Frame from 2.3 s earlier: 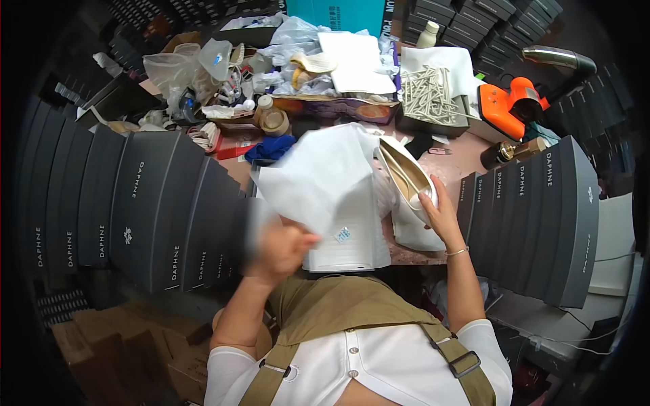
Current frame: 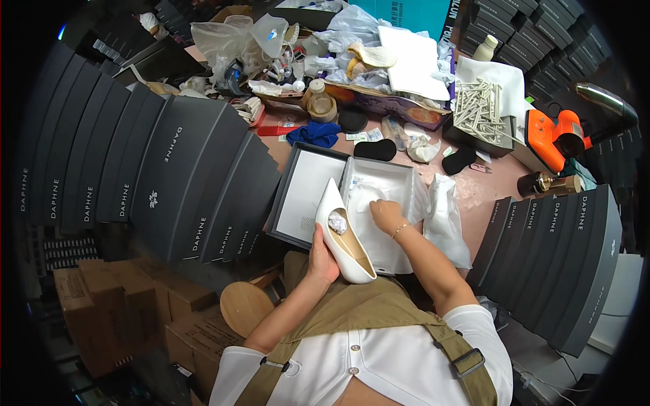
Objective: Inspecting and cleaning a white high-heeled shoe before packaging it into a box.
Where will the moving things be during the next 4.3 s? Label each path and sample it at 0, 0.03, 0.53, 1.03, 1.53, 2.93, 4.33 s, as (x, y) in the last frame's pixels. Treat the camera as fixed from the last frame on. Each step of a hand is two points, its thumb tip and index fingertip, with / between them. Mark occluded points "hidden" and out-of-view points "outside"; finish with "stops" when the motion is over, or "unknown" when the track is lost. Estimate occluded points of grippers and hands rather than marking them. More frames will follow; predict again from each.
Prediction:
white high-heeled shoe: (342, 233) (340, 233) (344, 236) (354, 252) (344, 241) (347, 263) (336, 259)
crumpled paper wad: (337, 222) (335, 222) (382, 179) stops
left hand: (315, 223)/(333, 216) (314, 223)/(332, 216) (321, 224)/(342, 220) (333, 237)/(352, 235) (322, 234)/(341, 227) (331, 213)/(333, 212) (303, 215)/(321, 214)
right hand: (370, 208)/(374, 205) (368, 209)/(372, 205) (357, 221)/(360, 208) (347, 242)/(352, 236) (340, 253)/(339, 241) (337, 242)/(341, 244) (349, 293)/(336, 278)

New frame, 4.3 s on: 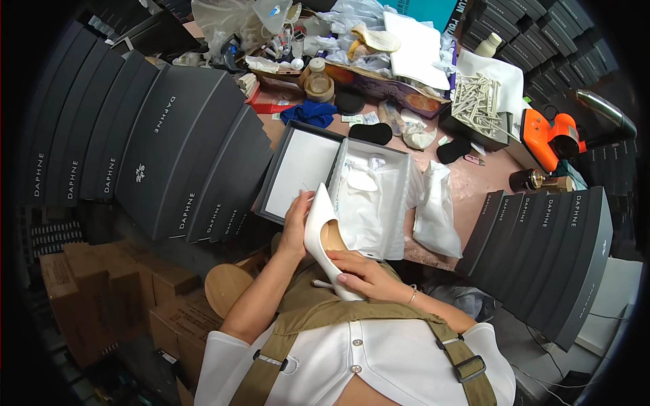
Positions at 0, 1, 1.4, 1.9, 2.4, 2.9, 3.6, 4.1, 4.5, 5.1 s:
white high-heeled shoe: (328, 242) (332, 234) (329, 227) (334, 228) (331, 225) (347, 226) (359, 218) (330, 211) (326, 210) (331, 205)
crumpled paper wad: (376, 163) (376, 163) (376, 163) (363, 180) (345, 204) (347, 213) hidden hidden hidden hidden
white toe insert: (361, 181) (324, 211) (325, 209) (328, 208) (325, 205) (344, 205) (362, 199) hidden hidden hidden
left hand: (295, 194)/(313, 194) (314, 217)/(326, 214) (323, 220)/(315, 206) (326, 225)/(323, 211) (320, 210)/(319, 207) (338, 215)/(323, 195) (353, 238)/(330, 204) (319, 215)/(341, 210) (319, 215)/(338, 210) (322, 199)/(340, 190)
right hand: (343, 277)/(329, 261) (340, 211)/(341, 207) (344, 214)/(345, 204) (367, 183)/(360, 156) (354, 217)/(344, 196) (347, 217)/(357, 172) (365, 201)/(372, 169) (356, 250)/(349, 225) (353, 253)/(346, 225) (363, 232)/(368, 205)

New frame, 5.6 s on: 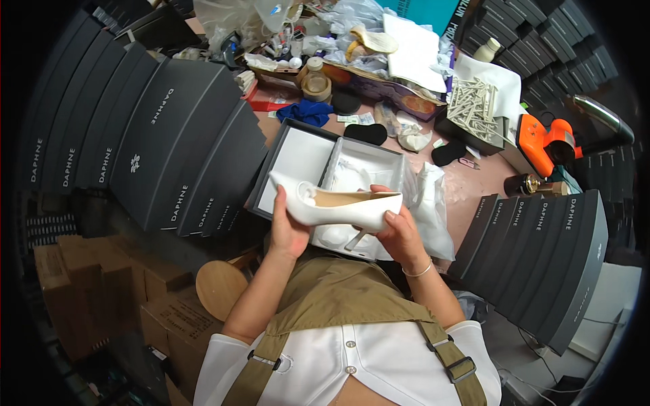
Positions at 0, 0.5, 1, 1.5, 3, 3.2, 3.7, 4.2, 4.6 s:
white high-heeled shoe: (337, 206) (334, 209) (308, 225) (326, 223) (355, 171) stops
white fabric shoe bag: (432, 208) (432, 208) (432, 208) (432, 208) (439, 202) (400, 198) (326, 200) (320, 212) (336, 220)
left hand: (276, 186)/(301, 179) (268, 188)/(297, 186) (228, 235)/(294, 199) (277, 177)/(321, 176) (376, 258)/(370, 215) (396, 243)/(388, 207) (295, 206)/(310, 197) (276, 189)/(298, 188) (300, 175)/(314, 175)
right hand: (388, 212)/(372, 188) (401, 193)/(367, 191) (371, 249)/(350, 213) (363, 240)/(346, 230) (437, 216)/(441, 212) (406, 211)/(399, 203) (305, 260)/(298, 245) (367, 209)/(378, 189) (382, 208)/(395, 191)

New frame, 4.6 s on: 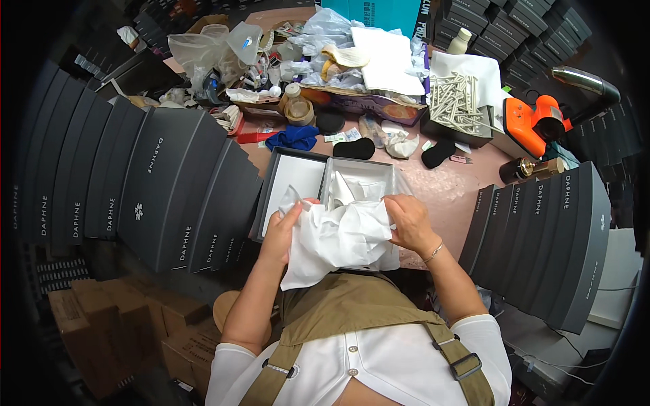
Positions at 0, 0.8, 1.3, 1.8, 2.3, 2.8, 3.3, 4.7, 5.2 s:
white high-heeled shoe: hidden (347, 239) (330, 215) (339, 231) (328, 237) (329, 239) (338, 252) (331, 261) (339, 269)
white fabric shoe bag: (337, 239) (289, 195) stops
white toe insert: hidden hidden hidden hidden (324, 216) (343, 212) (367, 191) stops
left hand: (295, 201)/(309, 199) (364, 225)/(362, 194) (313, 196)/(325, 190) (315, 211)/(341, 209) (304, 221)/(329, 219) (304, 226)/(329, 222) (310, 233)/(333, 229) (301, 209)/(320, 211) (311, 219)/(325, 222)
right hand: (378, 221)/(388, 202) (372, 216)/(373, 191) (390, 208)/(396, 206) (342, 222)/(341, 214) (352, 221)/(355, 210) (350, 222)/(353, 215) (337, 243)/(338, 238) (337, 266)/(329, 261) (325, 247)/(331, 248)

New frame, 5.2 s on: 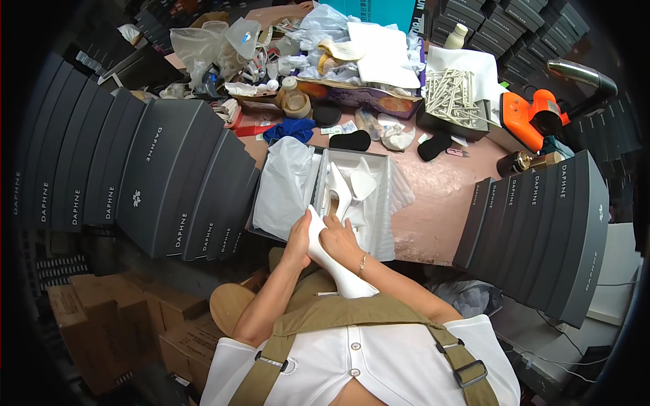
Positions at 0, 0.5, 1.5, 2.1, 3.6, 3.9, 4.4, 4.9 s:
white high-heeled shoe: (333, 259) (331, 252) (318, 242) (322, 228) (323, 237) (335, 239) (329, 246) (333, 242)
white toe insert: (363, 183) (363, 183) (363, 183) (363, 183) (362, 193) (325, 184) (319, 193) (324, 190)
left hand: (305, 209)/(320, 212) (307, 197)/(327, 199) (290, 215)/(310, 210) (291, 212)/(323, 209) (321, 220)/(319, 209) (335, 223)/(328, 201) (333, 233)/(324, 209) (314, 217)/(338, 215)
right hand: (320, 237)/(326, 238) (325, 242)/(323, 239) (343, 289)/(333, 272) (362, 202)/(366, 198) (365, 193)/(365, 188) (331, 180)/(324, 171) (320, 190)/(311, 182) (330, 186)/(327, 179)

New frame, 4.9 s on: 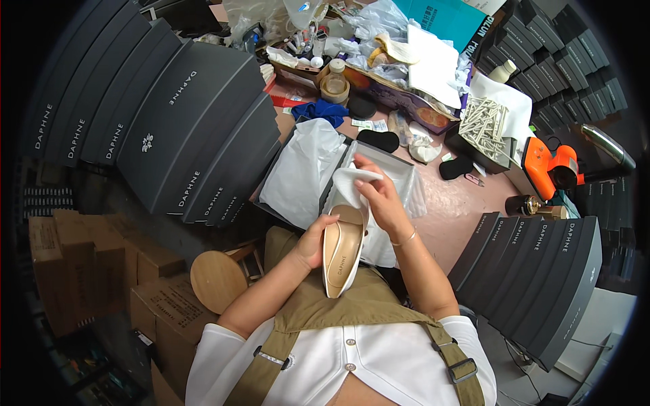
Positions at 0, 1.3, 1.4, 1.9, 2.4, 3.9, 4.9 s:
white high-heeled shoe: (344, 239) (329, 226) (332, 225) (347, 230) (347, 216) (327, 217) (313, 198)
crumpled paper wad: hidden (381, 193) (366, 210) (350, 210) hidden hidden hidden
left hand: (333, 209)/(355, 212) (318, 205)/(318, 195) (320, 204)/(321, 194) (341, 209)/(341, 195) (333, 211)/(343, 201) (329, 215)/(345, 218) (316, 209)/(342, 196)
right hand: (359, 182)/(358, 174) (375, 204)/(384, 191) (361, 218)/(373, 202) (347, 215)/(361, 182) (351, 200)/(362, 160) (358, 218)/(347, 217) (320, 261)/(335, 210)

